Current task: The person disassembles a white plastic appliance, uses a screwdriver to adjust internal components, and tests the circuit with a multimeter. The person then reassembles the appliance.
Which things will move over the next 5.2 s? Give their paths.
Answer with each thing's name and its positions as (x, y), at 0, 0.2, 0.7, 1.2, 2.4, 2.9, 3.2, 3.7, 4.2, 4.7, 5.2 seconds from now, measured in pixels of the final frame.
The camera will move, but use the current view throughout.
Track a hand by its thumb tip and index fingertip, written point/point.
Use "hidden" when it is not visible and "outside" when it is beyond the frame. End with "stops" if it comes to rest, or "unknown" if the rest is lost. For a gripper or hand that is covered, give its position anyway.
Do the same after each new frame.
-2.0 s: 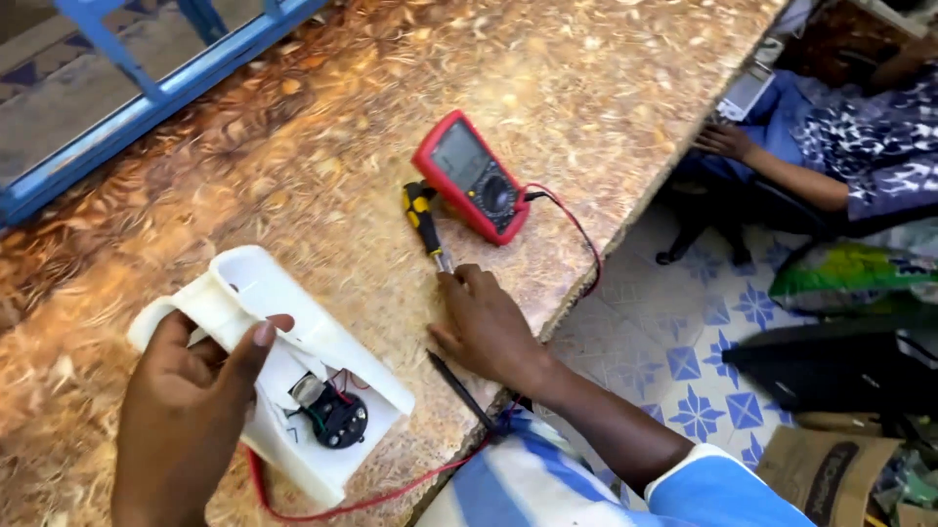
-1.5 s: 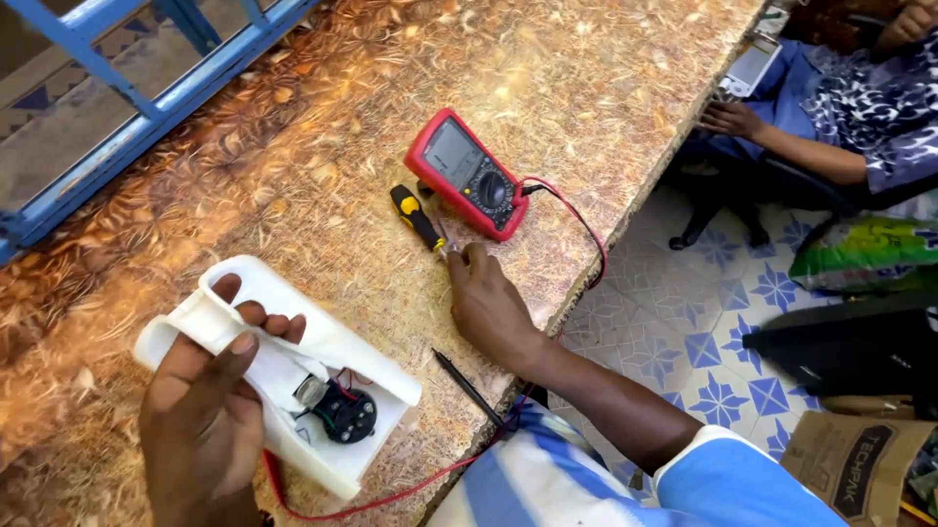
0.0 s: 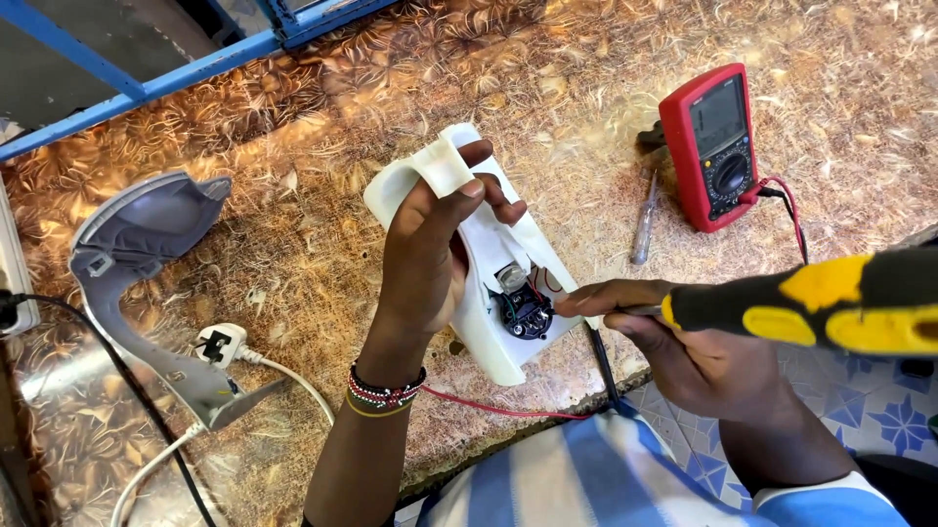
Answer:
yellow and black screwdriver: (740, 309) (725, 294) (702, 290) (687, 267) (752, 294) (797, 278) (855, 171) (839, 131) (523, 144) (593, 210) (771, 196)
left hand: (477, 187)/(486, 148) (475, 189)/(484, 150) (476, 190)/(489, 152) (477, 190)/(487, 152) (480, 193)/(490, 154) (484, 191)/(491, 152) (511, 206)/(489, 149) (506, 200)/(491, 150) (510, 197)/(487, 154) (493, 182)/(492, 155) (491, 181)/(494, 151)
right hand: (622, 316)/(571, 305) (614, 321)/(551, 301) (566, 336)/(558, 299) (568, 330)/(553, 296) (606, 322)/(571, 299) (665, 318)/(636, 297) (709, 179)/(672, 178) (724, 141)/(677, 132) (525, 211)/(545, 211) (607, 245)/(607, 233) (744, 213)/(737, 138)

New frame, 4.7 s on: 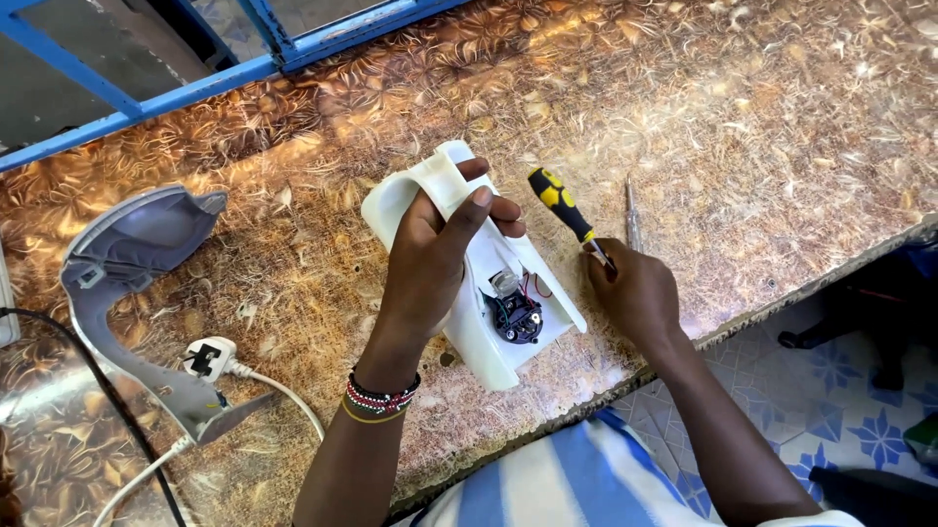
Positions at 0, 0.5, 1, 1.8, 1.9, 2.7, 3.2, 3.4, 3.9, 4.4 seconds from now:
yellow and black screwdriver: (576, 224) (734, 205) (728, 269) (678, 234) (632, 251) (592, 270) (562, 249) (603, 253) (629, 311) (607, 341)
right hand: (590, 258)/(590, 247) (711, 221)/(703, 155) (855, 258)/(861, 301) (780, 232)/(652, 196) (694, 222)/(653, 183) (539, 347)/(585, 353) (660, 134)/(516, 246) unknown

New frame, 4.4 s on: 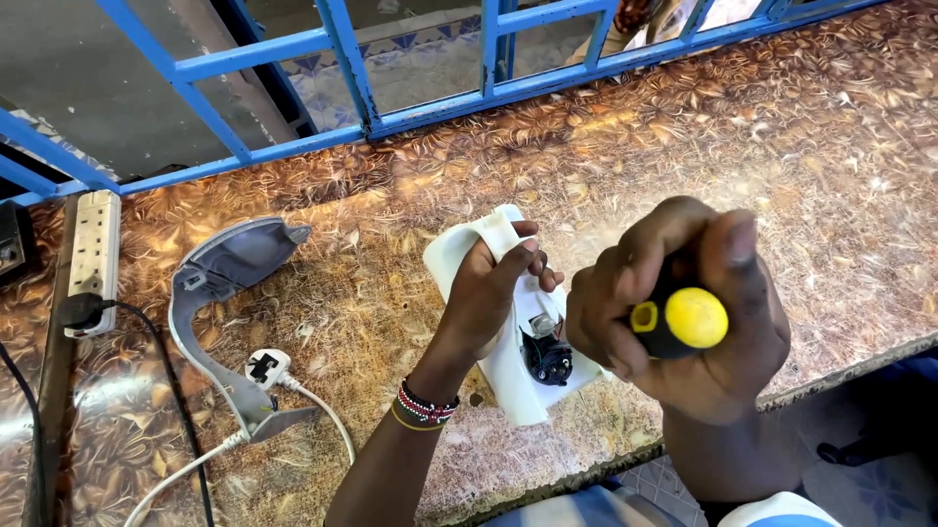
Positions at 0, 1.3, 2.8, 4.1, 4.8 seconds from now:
yellow and black screwdriver: (657, 325) (667, 299) (634, 281) (693, 298) (701, 292)
right hand: (755, 233)/(630, 294) (781, 223)/(650, 267) (582, 297)/(578, 252) (595, 339)/(566, 328) (582, 341)/(592, 327)

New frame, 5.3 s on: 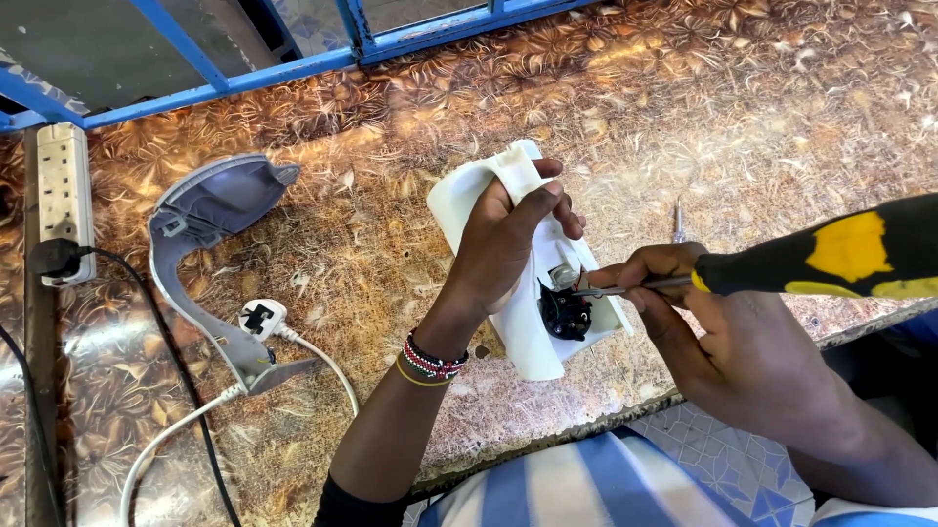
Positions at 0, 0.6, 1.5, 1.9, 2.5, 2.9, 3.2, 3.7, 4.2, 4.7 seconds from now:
white plastic appliance body: (535, 261) (535, 259) (536, 258) (532, 260) (534, 259) (536, 261) (538, 258) (537, 258) (541, 254) (550, 248)
yellow and black screwdriver: (777, 265) (760, 262) (743, 257) (699, 197) (767, 281) (839, 230) (832, 205) (642, 153) (669, 152) (636, 247)
left hand: (557, 186)/(559, 172) (556, 185)/(559, 172) (556, 186)/(560, 172) (555, 186)/(559, 172) (556, 185)/(560, 171) (573, 201)/(564, 167) (580, 208)/(567, 163) (574, 194)/(564, 167) (577, 185)/(568, 162) (568, 180)/(569, 162)
right hand: (639, 300)/(608, 279) (630, 306)/(602, 282) (599, 305)/(616, 288) (612, 280)/(581, 268) (638, 291)/(613, 281) (731, 216)/(693, 228) (726, 190)/(714, 187) (610, 216)/(609, 195) (631, 203)/(633, 195) (632, 293)/(636, 273)

